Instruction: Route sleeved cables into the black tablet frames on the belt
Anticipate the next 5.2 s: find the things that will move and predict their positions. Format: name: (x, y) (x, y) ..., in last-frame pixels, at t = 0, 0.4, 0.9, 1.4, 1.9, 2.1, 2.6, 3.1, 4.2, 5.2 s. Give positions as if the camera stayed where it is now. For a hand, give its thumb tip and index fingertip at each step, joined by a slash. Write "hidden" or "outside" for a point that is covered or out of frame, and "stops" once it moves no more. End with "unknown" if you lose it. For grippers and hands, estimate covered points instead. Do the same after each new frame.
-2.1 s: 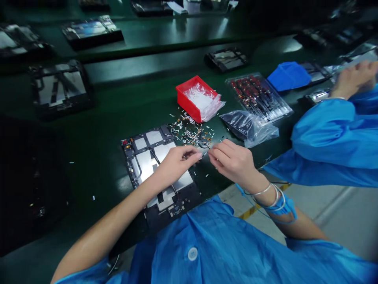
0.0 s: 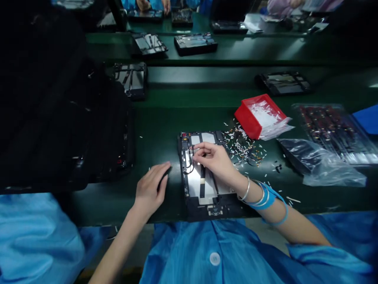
black tablet frame with silver panels: (210, 175) (210, 175) (210, 175) (210, 175) (210, 175) (210, 175) (210, 175) (207, 170) (191, 82) (209, 92)
bunch of thin black cables: (245, 148) (245, 148) (245, 148) (245, 148) (245, 148) (245, 148) (245, 148) (245, 148) (245, 148) (241, 141)
left hand: (166, 176)/(174, 165) (173, 187)/(186, 173) (173, 184)/(184, 173) (182, 184)/(187, 170) (190, 187)/(194, 169) (191, 187)/(194, 169) (194, 181)/(195, 166) (184, 193)/(183, 174) (183, 93)/(181, 75) (251, 159)/(263, 150)
right hand: (193, 157)/(192, 150) (191, 156)/(191, 153) (192, 154)/(192, 154) (191, 153)/(193, 153) (191, 152)/(192, 152) (190, 152)/(193, 152) (192, 146)/(191, 142) (224, 177)/(228, 168) (275, 174)/(272, 178) (273, 173)/(266, 178)

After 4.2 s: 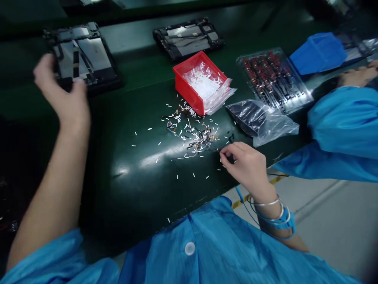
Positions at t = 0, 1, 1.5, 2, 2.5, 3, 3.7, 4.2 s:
black tablet frame with silver panels: (81, 57) (61, 73) stops
thin black sleeved cable: hidden hidden (211, 157) (212, 155) (211, 156) (210, 157) (196, 170) (187, 164)
bunch of thin black cables: (192, 132) (188, 123) (190, 127) stops
left hand: (85, 78)/(55, 47) (202, 140)/(211, 126) (190, 138)/(203, 130) (207, 190)/(212, 169) (207, 190)/(212, 169) (206, 187)/(212, 171) (198, 172)/(191, 182) (195, 165)/(197, 170)
right hand: (224, 150)/(223, 155) (221, 152)/(217, 158) (218, 158)/(215, 158) (226, 137)/(226, 141) (213, 155)/(211, 156) (216, 160)/(210, 157) (203, 169)/(205, 176) (194, 170)/(186, 168)

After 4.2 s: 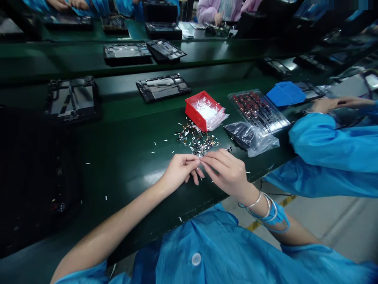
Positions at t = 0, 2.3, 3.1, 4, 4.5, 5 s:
black tablet frame with silver panels: (164, 87) (148, 100) (166, 179) stops
thin black sleeved cable: (200, 160) (207, 129) (143, 181) (146, 178) (145, 172) (143, 170)
left hand: (205, 162)/(207, 166) (138, 116)/(135, 119) (131, 220)/(137, 208) (144, 203)/(147, 186) (144, 202)/(151, 186) (149, 196)/(151, 183)
right hand: (205, 162)/(199, 162) (210, 127)/(208, 130) (143, 179)/(142, 170) (145, 173)/(147, 173) (146, 170)/(146, 170) (147, 165)/(145, 163)

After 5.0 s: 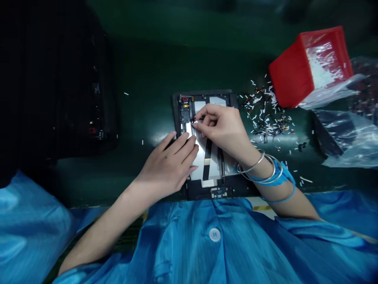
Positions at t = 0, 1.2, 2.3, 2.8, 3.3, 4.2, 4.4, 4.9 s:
black tablet frame with silver panels: (210, 148) outside outside outside outside outside outside hidden
bunch of thin black cables: (267, 114) (267, 114) (267, 114) (267, 114) (267, 114) (266, 116) (269, 125) (266, 124)
left hand: (196, 162)/(198, 147) (183, 1)/outside (284, 174)/(294, 159) (275, 178)/(280, 160) (273, 178)/(280, 159) (277, 157)/(290, 136) (284, 167)/(297, 146) (279, 177)/(287, 158)
right hand: (197, 123)/(196, 120) (302, 160)/(290, 160) (318, 162)/(308, 160) (300, 160)/(293, 161) (296, 157)/(286, 156) (284, 150)/(285, 138) (297, 163)/(295, 152) (318, 153)/(310, 150)

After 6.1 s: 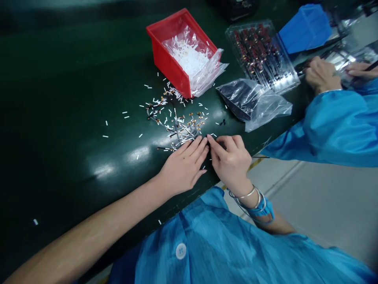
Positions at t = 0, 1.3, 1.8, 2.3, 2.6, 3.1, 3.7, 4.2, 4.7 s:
left hand: (207, 170)/(208, 146) (205, 164)/(206, 148) (209, 160)/(209, 142) stops
right hand: (213, 143)/(206, 137) (223, 136)/(214, 131) (220, 133)/(215, 132) (214, 143)/(208, 137) (212, 146)/(206, 138) (213, 147)/(202, 138) (216, 143)/(206, 137) (224, 124)/(220, 129) (212, 133)/(207, 133)

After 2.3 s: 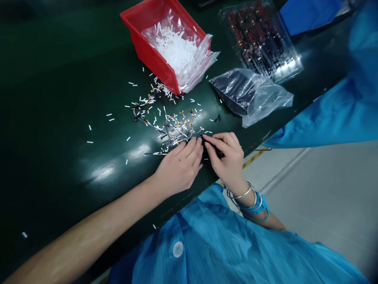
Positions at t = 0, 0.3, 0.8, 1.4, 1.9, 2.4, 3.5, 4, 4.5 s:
left hand: (203, 163)/(203, 146) (203, 164)/(203, 146) (202, 163)/(202, 146) (199, 163)/(202, 147) (205, 162)/(205, 140) (203, 163)/(204, 141) (194, 154)/(196, 138) stops
right hand: (208, 143)/(201, 137) (206, 146)/(199, 138) (207, 147)/(195, 137) (210, 143)/(199, 137) (218, 121)/(214, 126) (205, 131)/(200, 132) (218, 137)/(211, 133) (222, 122)/(221, 128) (218, 127)/(216, 131)

